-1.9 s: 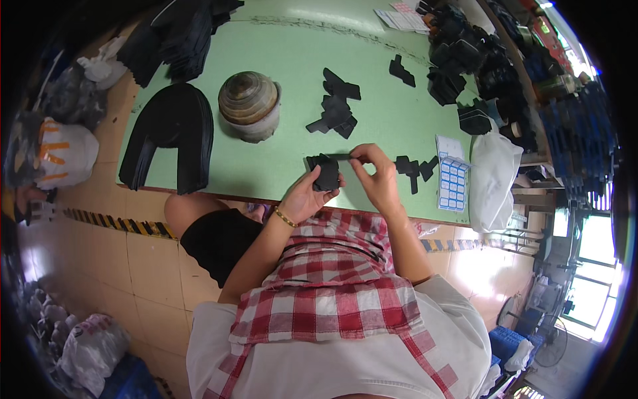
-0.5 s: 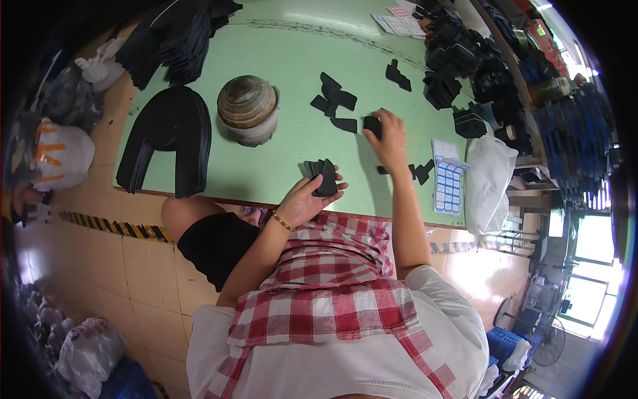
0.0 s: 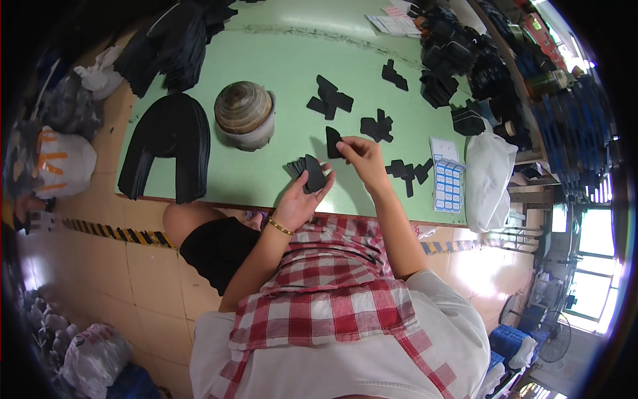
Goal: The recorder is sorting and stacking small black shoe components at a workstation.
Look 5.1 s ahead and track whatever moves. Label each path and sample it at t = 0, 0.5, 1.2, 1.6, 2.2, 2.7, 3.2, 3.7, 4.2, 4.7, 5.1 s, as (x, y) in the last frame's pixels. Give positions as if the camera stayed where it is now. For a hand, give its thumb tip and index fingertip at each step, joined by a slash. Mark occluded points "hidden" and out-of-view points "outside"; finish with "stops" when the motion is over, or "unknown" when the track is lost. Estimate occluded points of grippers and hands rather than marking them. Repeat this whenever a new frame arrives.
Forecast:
small bunch of mixed black pieces: (330, 99) (322, 98) (336, 136) (335, 138) (341, 140) (347, 126) (351, 142) hidden hidden hidden hidden
small black strip: hidden hidden hidden hidden hidden hidden hidden hidden hidden (327, 155) (306, 87)
left hand: (302, 171)/(317, 164) (297, 169)/(313, 162) (299, 170)/(317, 164) (297, 171)/(316, 164) (298, 169)/(316, 162) (300, 170)/(318, 163) (302, 174)/(316, 168) (306, 176)/(317, 171) (313, 178)/(323, 173) (312, 173)/(323, 170) (315, 180)/(327, 177)
right hand: (340, 147)/(339, 142) (318, 111)/(321, 95) (336, 148)/(338, 122) (342, 141)/(339, 132) (340, 150)/(346, 137) (352, 128)/(353, 126) (358, 130)/(354, 133) (320, 173)/(324, 162) (328, 167)/(324, 172) (328, 160)/(322, 168) (316, 79)/(315, 83)

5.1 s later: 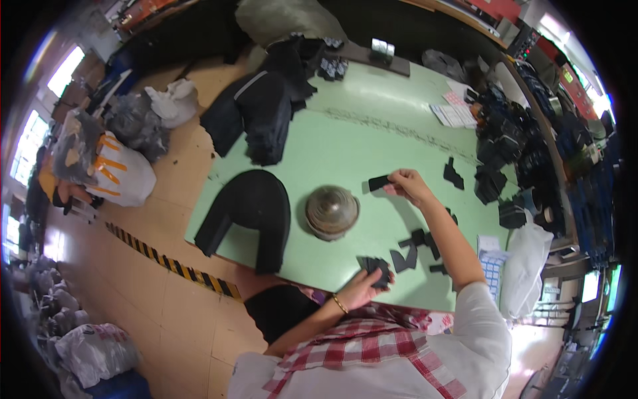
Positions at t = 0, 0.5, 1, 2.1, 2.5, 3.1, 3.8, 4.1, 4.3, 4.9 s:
stack of curved black pieces: (376, 271) (375, 270) (367, 262) (362, 261) (366, 261) (364, 269) (365, 270) (365, 265) (366, 261) (380, 270)
curved black piece: (456, 179) (456, 179) (456, 179) (456, 179) (456, 179) (456, 179) (457, 174) (423, 199) (384, 264) hidden
small black strip: (379, 183) (366, 151) hidden hidden hidden hidden hidden hidden hidden hidden
curved black piece: (398, 261) (398, 261) (398, 261) (448, 256) (392, 260) hidden hidden hidden hidden hidden
left hand: (376, 270)/(387, 268) (376, 268)/(386, 266) (366, 262)/(377, 258) (361, 260)/(372, 255) (363, 262)/(371, 253) (365, 270)/(374, 263) (367, 271)/(375, 263) (365, 266)/(376, 258) (365, 264)/(373, 255) (384, 283)/(374, 246)
right hand: (389, 176)/(387, 179) (355, 154)/(358, 147) (404, 258)/(422, 250) (434, 254)/(441, 249) (388, 264)/(391, 266) (452, 181)/(464, 180) (450, 179)/(458, 170) (430, 203)/(428, 204) (390, 266)/(389, 267) (392, 281)/(388, 267)

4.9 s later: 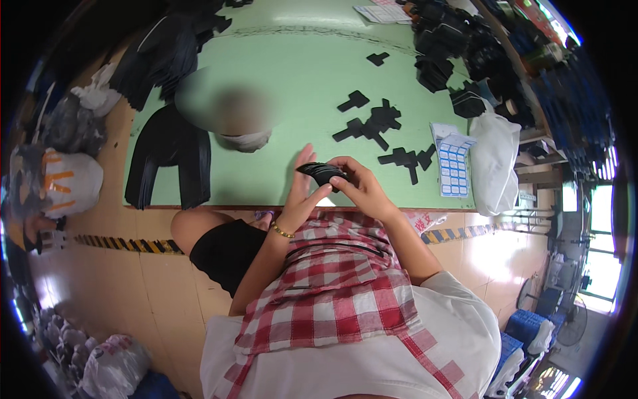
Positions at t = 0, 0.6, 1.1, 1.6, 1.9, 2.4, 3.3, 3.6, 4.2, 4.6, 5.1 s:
stack of curved black pieces: (322, 173) (340, 174) (335, 176) (331, 181) (333, 182) (400, 57) (410, 51) stops
black paddle-shaped piece: (350, 129) (350, 129) (350, 129) (350, 129) (350, 129) (350, 129) (350, 129) (350, 129) (350, 129) (350, 129) (335, 163)
black paddle-shaped piece: (377, 59) (377, 59) (377, 59) (377, 59) (377, 59) (377, 59) (377, 59) (383, 61) (340, 186) hidden hidden
left hand: (328, 186)/(307, 147) (332, 190)/(335, 151) (330, 188)/(333, 159) (334, 190)/(332, 165) (335, 191)/(334, 167) (324, 185)/(320, 160) (324, 195)/(328, 176) (326, 184)/(329, 167) (324, 175)/(346, 185) (306, 162)/(324, 153) (292, 159)/(314, 146)
right hand: (335, 179)/(328, 166) (343, 187)/(339, 153) (344, 188)/(338, 164) (350, 187)/(339, 169) (351, 184)/(341, 170) (410, 66)/(408, 52) (415, 43)/(406, 34) (385, 75)/(380, 64) (347, 147)/(337, 136) (356, 111)/(357, 101) (345, 156)/(350, 145)

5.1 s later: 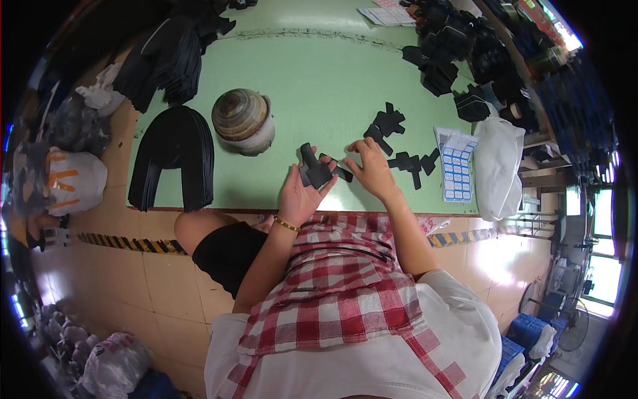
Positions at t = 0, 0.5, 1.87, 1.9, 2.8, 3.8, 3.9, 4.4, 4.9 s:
stack of black paddle-shaped pieces: (316, 170) (319, 179) (321, 175) (321, 175) (319, 172) (317, 175) (318, 175) (323, 182) (320, 175)
black paddle-shaped piece: (415, 169) (415, 169) (415, 169) (415, 169) (415, 169) (366, 163) (368, 161) (331, 178) hidden
black paddle-shaped piece: (430, 163) (430, 163) (430, 163) (430, 163) (430, 163) (430, 163) (430, 163) (430, 163) (371, 151)
left hand: (293, 164)/(315, 151) (300, 166)/(326, 164) (312, 178)/(333, 166) (312, 178)/(332, 165) (309, 170)/(328, 163) (303, 167)/(326, 162) (304, 167)/(326, 162) (307, 168)/(333, 168) (311, 169)/(335, 167)
right hand: (347, 161)/(352, 149) (363, 149)/(360, 145) (402, 168)/(399, 147) (401, 166)/(399, 146) (374, 167)/(374, 157) (382, 170)/(386, 158) (378, 172)/(384, 161) (347, 164)/(342, 162) (376, 158)/(386, 154)

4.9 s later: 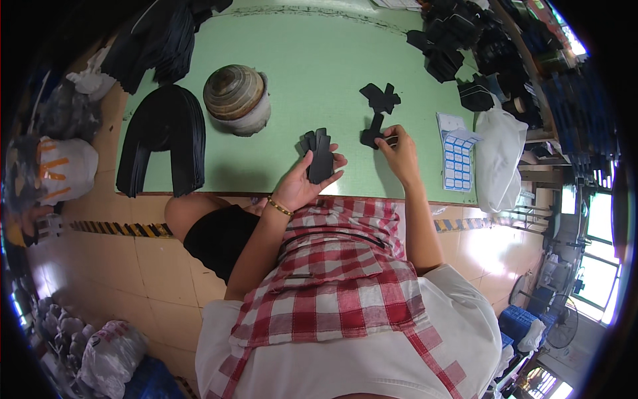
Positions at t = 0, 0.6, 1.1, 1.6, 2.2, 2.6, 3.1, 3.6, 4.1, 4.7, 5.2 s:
stack of black paddle-shaped pieces: (318, 157) (313, 155) (318, 158) (321, 166) (322, 166) (320, 161) (310, 153) (305, 156) (337, 177) (319, 157) (313, 148)
small bunch of black paddle-shaped pieces: (384, 99) (384, 99) (367, 129) (369, 128) (369, 128) (368, 134) (368, 114) (391, 176) (360, 182) (369, 132) hidden
left hand: (309, 150)/(334, 149) (298, 147)/(325, 142) (306, 150)/(332, 146) (305, 148)/(338, 154) (312, 154)/(340, 159) (307, 151)/(334, 152) (294, 146)/(320, 141) (287, 149)/(315, 142) (330, 163)/(352, 174) (310, 157)/(332, 148) (313, 153)/(330, 141)
right hand: (376, 141)/(387, 138) (361, 115)/(361, 105) (383, 138)/(381, 125) (349, 158)/(349, 153) (362, 145)/(351, 138) (377, 145)/(377, 127) (383, 133)/(379, 125) (405, 183)/(398, 179) (368, 178)/(363, 173) (380, 138)/(378, 122) (332, 158)/(337, 163)

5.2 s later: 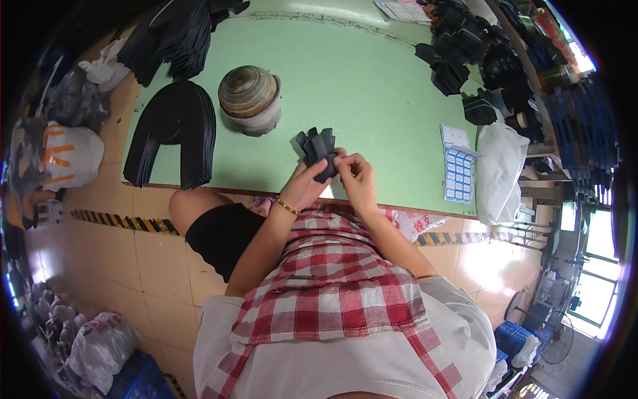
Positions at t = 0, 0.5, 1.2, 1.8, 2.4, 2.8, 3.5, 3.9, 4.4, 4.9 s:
stack of black paddle-shaped pieces: (319, 153) (328, 170) (334, 165) (333, 162) (327, 161) (328, 161) (332, 156) (327, 159) (324, 160) (320, 156)
left hand: (318, 157)/(335, 146) (328, 177)/(329, 155) (327, 176)/(323, 136) (323, 175)/(325, 135) (321, 172)/(320, 144) (320, 171)/(322, 142) (321, 164)/(318, 151) (316, 168)/(316, 156) (316, 169)/(319, 153) (313, 165)/(309, 149)
right hand: (337, 163)/(341, 168) (342, 178)/(328, 159) (339, 178)/(347, 145) (339, 175)/(345, 143) (335, 174)/(337, 152) (337, 171)/(339, 148) (345, 168)/(357, 138) (341, 172)/(348, 143) (331, 185)/(337, 154) (343, 176)/(357, 151)

